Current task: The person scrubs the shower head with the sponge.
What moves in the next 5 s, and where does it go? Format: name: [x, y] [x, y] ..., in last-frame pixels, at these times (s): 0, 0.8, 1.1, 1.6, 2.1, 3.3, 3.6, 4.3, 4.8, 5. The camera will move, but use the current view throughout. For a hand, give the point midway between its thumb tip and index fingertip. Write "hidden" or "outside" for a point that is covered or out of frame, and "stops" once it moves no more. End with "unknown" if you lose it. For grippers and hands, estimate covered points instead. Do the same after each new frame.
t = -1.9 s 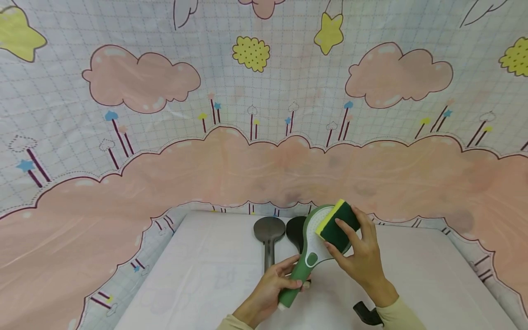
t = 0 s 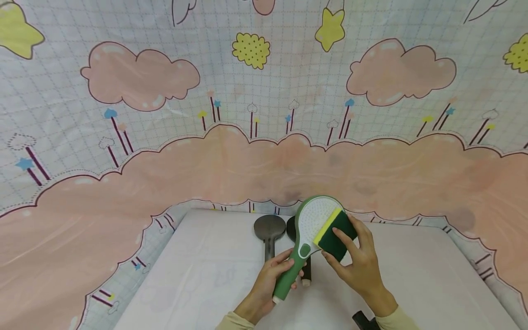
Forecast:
yellow and green sponge: [336, 234] [324, 244] [335, 237] [342, 235] [343, 235] [329, 233] [332, 230] [330, 229] [335, 225] [339, 224]
right hand: [324, 241] [314, 251] [323, 244] [330, 241] [332, 241] [319, 239] [321, 236] [319, 236] [324, 234] [328, 232]

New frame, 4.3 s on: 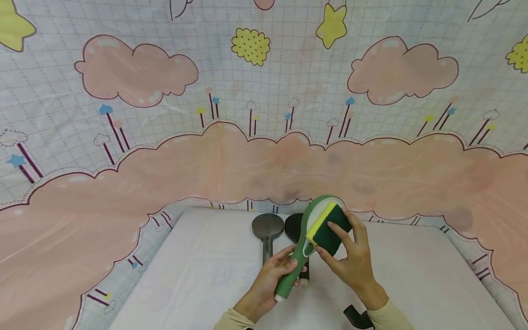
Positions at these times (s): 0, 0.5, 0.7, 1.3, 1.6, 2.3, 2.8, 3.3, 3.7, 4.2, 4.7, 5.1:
green shower head: [308, 243] [307, 243] [307, 242] [305, 244] [304, 243] [300, 244] [296, 238] [296, 239] [297, 240] [299, 242] [298, 238] [297, 237]
yellow and green sponge: [329, 229] [334, 225] [338, 224] [340, 227] [341, 226] [339, 228] [329, 235] [330, 235] [338, 229] [338, 233] [326, 241] [332, 238]
left hand: [294, 251] [293, 250] [293, 253] [292, 257] [290, 256] [286, 256] [282, 254] stops
right hand: [318, 236] [324, 234] [328, 232] [330, 234] [330, 235] [328, 237] [318, 245] [320, 246] [329, 237] [328, 240] [315, 250] [321, 246]

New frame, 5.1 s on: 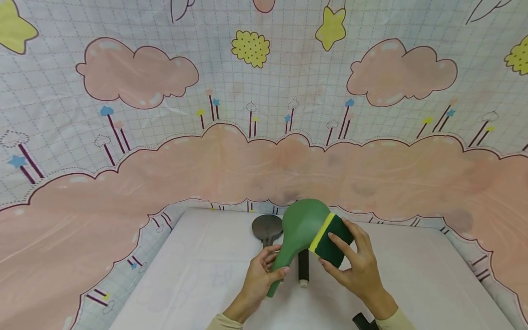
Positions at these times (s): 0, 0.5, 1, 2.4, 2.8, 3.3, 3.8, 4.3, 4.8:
green shower head: [296, 238] [297, 238] [296, 238] [299, 249] [301, 249] [301, 249] [304, 251] stops
yellow and green sponge: [332, 239] [338, 235] [322, 245] [331, 233] [336, 229] [330, 231] [335, 227] [336, 225] [326, 229]
left hand: [281, 257] [284, 258] [283, 257] [283, 264] [285, 265] [285, 264] [288, 265] [290, 269] [291, 269]
right hand: [320, 247] [326, 241] [310, 251] [318, 240] [325, 235] [318, 237] [324, 232] [326, 230] [313, 235]

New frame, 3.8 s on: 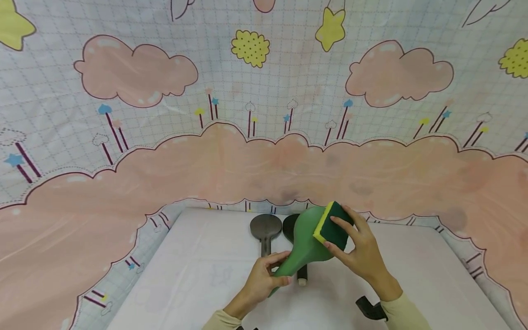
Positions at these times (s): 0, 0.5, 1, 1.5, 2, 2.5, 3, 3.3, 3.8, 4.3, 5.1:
green shower head: [303, 250] [305, 253] [304, 254] [299, 252] [300, 241] [300, 235] [298, 232] [296, 228] [294, 224] [291, 222] [294, 227]
yellow and green sponge: [333, 226] [335, 224] [325, 228] [315, 233] [322, 230] [322, 230] [314, 240] [310, 248] [306, 257] [302, 262] [308, 246]
left hand: [287, 265] [289, 268] [290, 268] [290, 263] [287, 258] [288, 254] [286, 249] [285, 246] [283, 241] [281, 236] [283, 244]
right hand: [322, 231] [324, 229] [312, 234] [303, 242] [310, 237] [310, 237] [303, 248] [299, 257] [295, 268] [291, 273] [297, 258]

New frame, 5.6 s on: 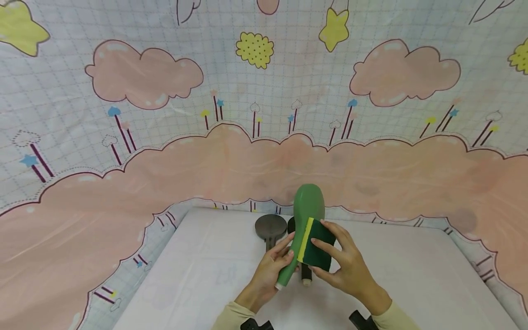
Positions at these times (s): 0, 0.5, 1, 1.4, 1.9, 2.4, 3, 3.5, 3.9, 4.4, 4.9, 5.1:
green shower head: [302, 229] [299, 227] [295, 224] [295, 225] [295, 221] [297, 222] [296, 223] [296, 223] [298, 225] [296, 224] [305, 229] [306, 232]
yellow and green sponge: [317, 243] [309, 253] [302, 265] [303, 268] [305, 259] [307, 253] [307, 253] [304, 257] [303, 260] [302, 261] [316, 251] [321, 248]
right hand: [305, 253] [298, 264] [292, 276] [293, 278] [294, 269] [295, 263] [295, 262] [292, 267] [292, 270] [291, 271] [306, 262] [311, 258]

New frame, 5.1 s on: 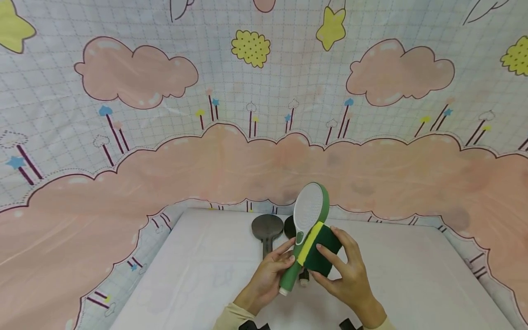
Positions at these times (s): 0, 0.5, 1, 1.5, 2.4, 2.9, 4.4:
yellow and green sponge: [319, 248] [330, 240] [333, 237] [335, 232] [341, 227] [337, 231] [312, 263]
right hand: [309, 259] [320, 250] [324, 245] [326, 242] [334, 235] [328, 242] [302, 274]

